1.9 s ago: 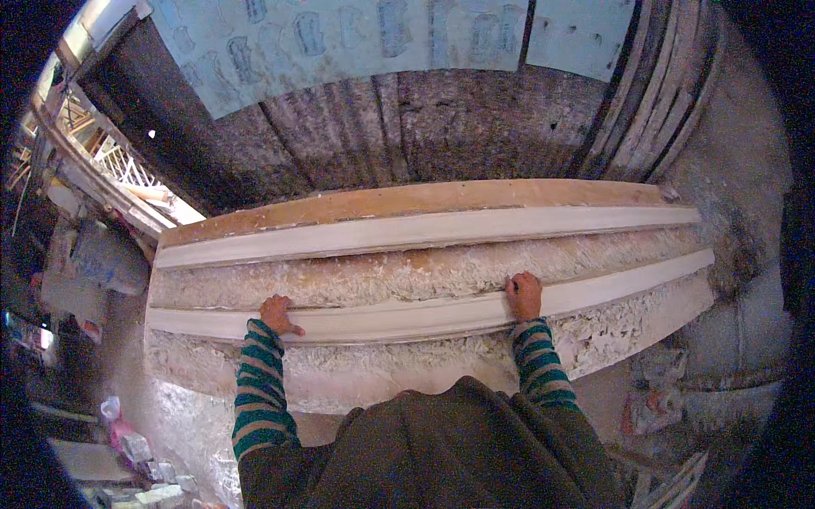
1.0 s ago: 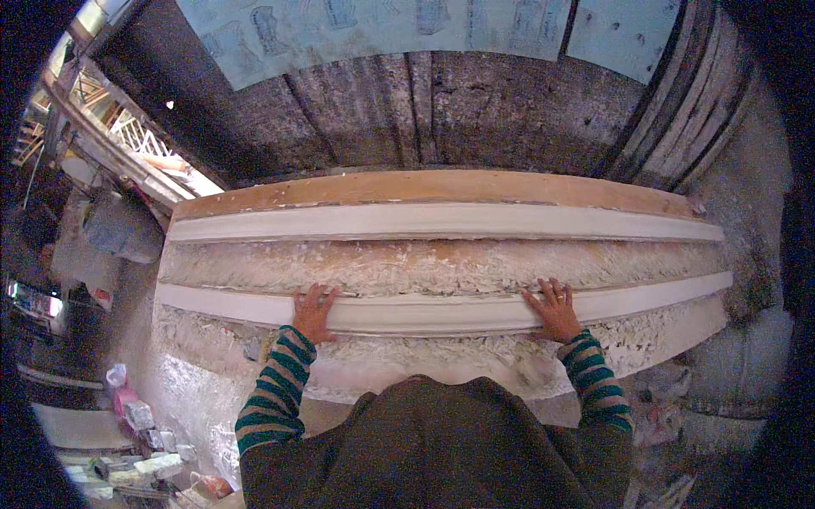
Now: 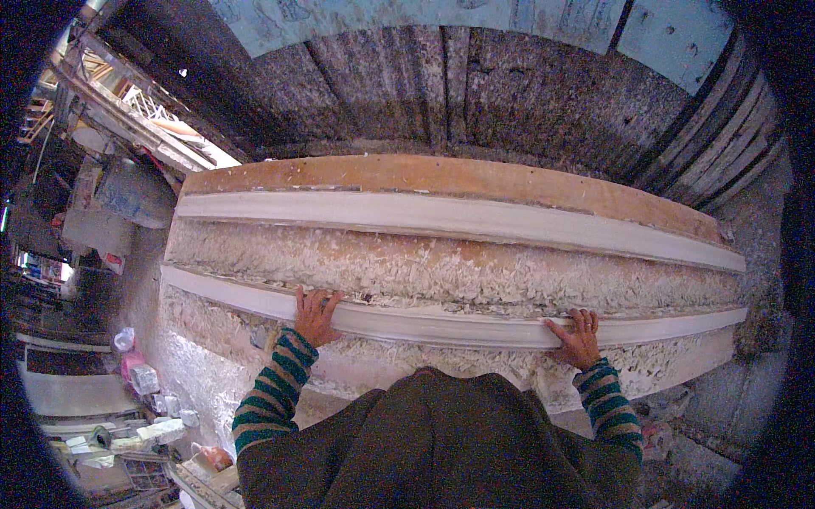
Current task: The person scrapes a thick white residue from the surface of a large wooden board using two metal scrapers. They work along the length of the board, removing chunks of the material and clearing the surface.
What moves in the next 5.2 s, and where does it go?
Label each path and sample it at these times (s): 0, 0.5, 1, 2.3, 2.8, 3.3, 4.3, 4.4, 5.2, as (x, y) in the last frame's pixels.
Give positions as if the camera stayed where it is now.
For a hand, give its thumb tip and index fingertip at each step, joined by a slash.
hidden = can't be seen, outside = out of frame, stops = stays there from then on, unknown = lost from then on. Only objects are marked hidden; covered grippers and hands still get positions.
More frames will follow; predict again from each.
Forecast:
long white plaster molding: (442, 328) (449, 323) (448, 249) (576, 265) (559, 218) (631, 276) (676, 292) (678, 292) (680, 251)
left hand: (340, 334)/(340, 294) (332, 333)/(339, 284) (337, 258)/(355, 197) (505, 273)/(530, 233) (489, 221)/(485, 192) (659, 298)/(677, 262) (684, 314)/(699, 281) (687, 315)/(700, 282) (689, 269)/(698, 231)
right hand: (551, 356)/(548, 321) (560, 353)/(551, 315) (576, 304)/(568, 255) (564, 318)/(590, 280) (607, 454)/(618, 440) (662, 421)/(668, 406) (726, 300)/(722, 300) (727, 297)/(722, 300) (735, 249)/(731, 253)

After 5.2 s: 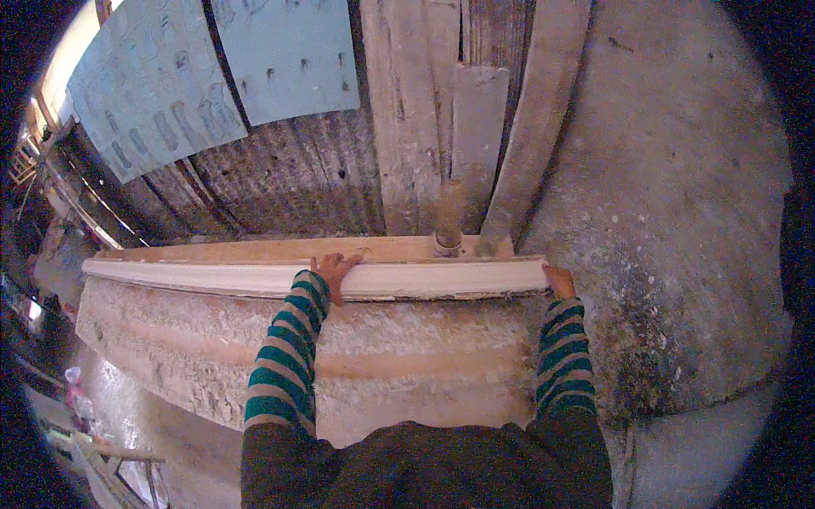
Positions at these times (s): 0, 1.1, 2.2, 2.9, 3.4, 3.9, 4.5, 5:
long white plaster molding: (236, 279) (250, 241) stops
dark narrow metal scraper: hidden hidden (104, 330) (104, 330) (113, 331) (97, 329) (113, 329) (168, 395)
wide plaster-caked scraper with white handle: hidden hidden (103, 324) (103, 324) (107, 320) (98, 342) (96, 327) (133, 351)
left hand: (340, 308)/(358, 259) (300, 400)/(290, 380) (163, 429)/(153, 413) (125, 381)/(118, 373) (107, 354)/(103, 345) (111, 345)/(114, 338) (97, 337)/(99, 331) (132, 350)/(138, 346)
right hand: (542, 268)/(541, 277) (320, 404)/(308, 388) (157, 412)/(151, 415) (107, 366)/(111, 364) (113, 325)/(110, 315) (103, 345)/(99, 337) (121, 342)/(121, 330) (171, 405)/(176, 400)

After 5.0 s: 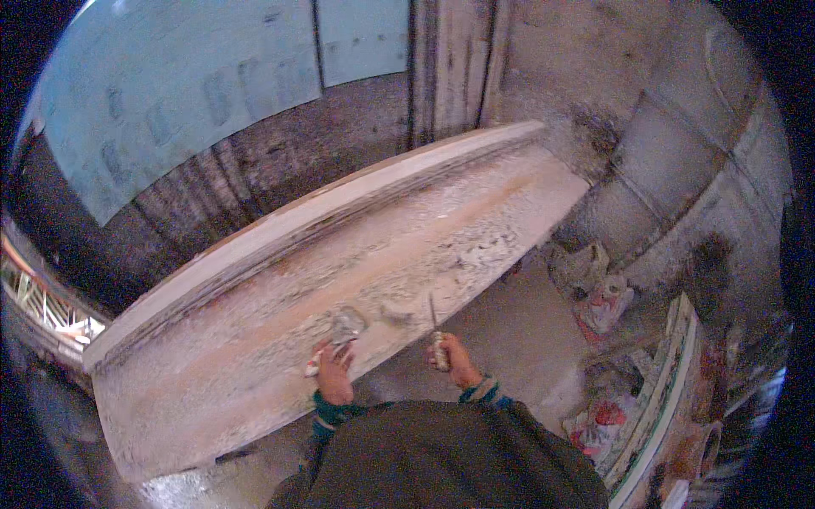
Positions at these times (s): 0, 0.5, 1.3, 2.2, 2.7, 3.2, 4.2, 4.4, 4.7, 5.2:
dark narrow metal scraper: (436, 326) (554, 324) (579, 204) (553, 175) (551, 171) (557, 176) (567, 178) (551, 167) stops
wide plaster-caked scraper with white handle: (341, 332) (501, 267) (564, 206) (558, 197) stops
left hand: (322, 351)/(323, 341) (488, 274)/(485, 272) (561, 218)/(555, 215) (554, 209)/(548, 209) stops
right hand: (439, 342)/(432, 337) (549, 337)/(547, 331) (582, 219)/(580, 212) (558, 189)/(553, 186) (556, 184)/(552, 182) (562, 183)/(559, 180) (571, 183)/(568, 183) (559, 175)/(556, 174) stops

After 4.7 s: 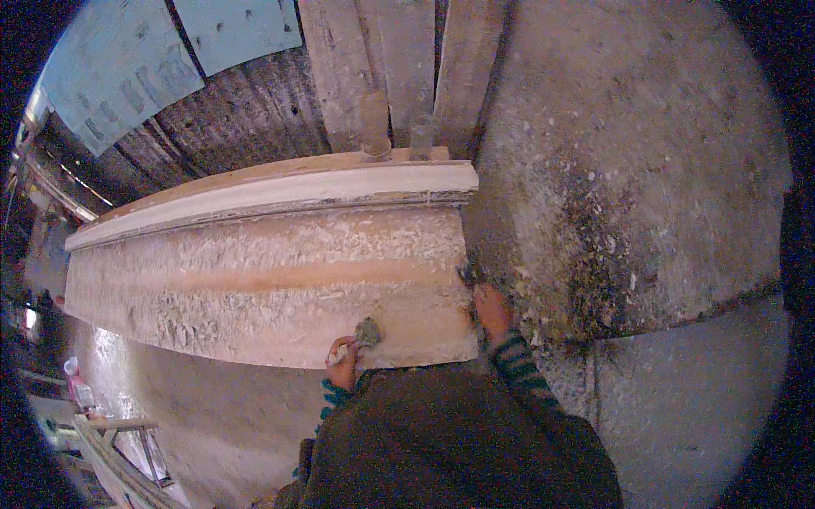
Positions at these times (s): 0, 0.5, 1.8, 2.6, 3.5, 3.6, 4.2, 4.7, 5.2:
dark narrow metal scraper: (471, 277) (457, 281) (447, 277) (433, 261) (404, 260) (393, 251) (384, 258) (373, 256) (355, 260)
right hand: (473, 291)/(479, 284) (465, 293)/(472, 287) (452, 284)/(459, 282) (442, 273)/(447, 268) (411, 272)/(420, 269) (399, 262)/(409, 258) (394, 269)/(403, 266) (379, 269)/(389, 264) (365, 270)/(370, 260)

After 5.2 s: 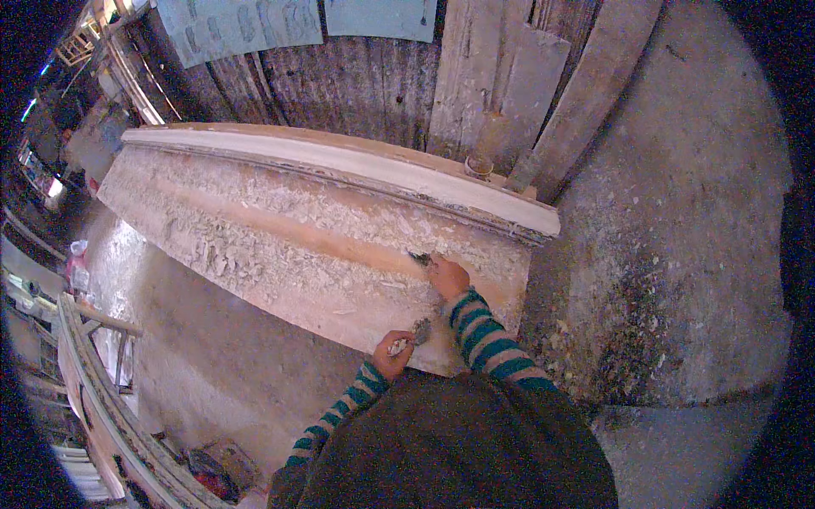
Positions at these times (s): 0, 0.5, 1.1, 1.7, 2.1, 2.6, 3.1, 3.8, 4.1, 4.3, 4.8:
dark narrow metal scraper: (423, 260) (500, 322) (400, 284) (438, 309) (472, 321) (476, 357) (480, 368) (428, 314) (424, 326) (421, 324) (398, 332)
wide plaster-caked scraper with white handle: (418, 335) (416, 333) (417, 334) (359, 333) (399, 315) (347, 281) (368, 291) (337, 312) (335, 326) (356, 311) (353, 307)
left hand: (409, 347)/(410, 338) (409, 344)/(409, 337) (408, 347)/(409, 337) (350, 352)/(348, 344) (388, 326)/(387, 320) (345, 288)/(346, 284) (361, 282)/(361, 289) (328, 316)/(327, 313) (326, 339)/(322, 332) (343, 327)/(342, 318) (338, 319)/(342, 312)
right hand: (430, 272)/(436, 264) (513, 331)/(515, 324) (416, 293)/(421, 286) (451, 316)/(455, 309) (484, 335)/(490, 327) (485, 373)/(490, 367) (486, 385)/(492, 377) (436, 330)/(443, 329) (429, 342)/(440, 340) (424, 342)/(434, 338) (385, 352)/(397, 341)

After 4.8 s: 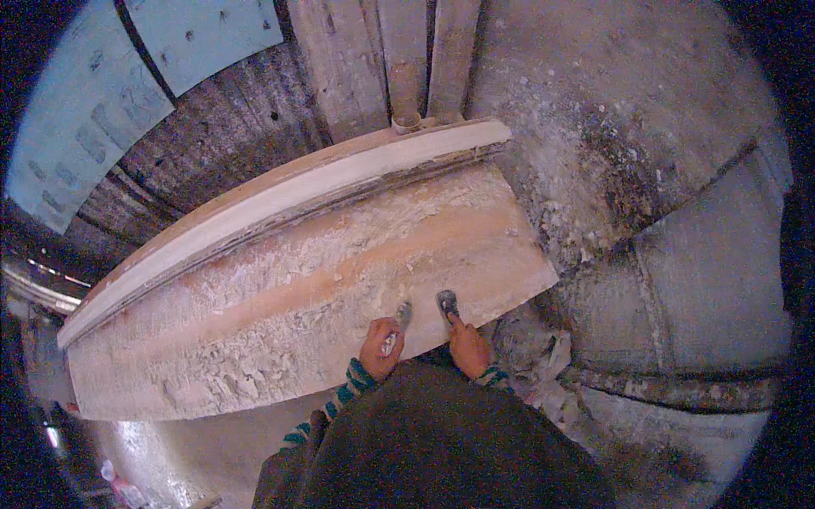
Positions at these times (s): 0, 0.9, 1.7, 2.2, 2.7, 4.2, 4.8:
dark narrow metal scraper: (448, 307) (452, 263) (457, 262) (452, 298) (449, 318) (416, 333) (459, 328)
wide plaster-caked scraper with white handle: (402, 317) (406, 320) (405, 314) (400, 315) (400, 315) (384, 303) (427, 360)
left hand: (399, 338)/(399, 329) (404, 343)/(404, 333) (403, 334)/(402, 325) (397, 331)/(397, 324) (399, 330)/(397, 323) (374, 323)/(372, 318) (427, 381)/(416, 378)
right hand: (452, 331)/(453, 315) (452, 287)/(455, 278) (461, 281)/(459, 271) (456, 324)/(452, 313) (454, 340)/(449, 327) (434, 340)/(433, 331) (478, 325)/(472, 321)

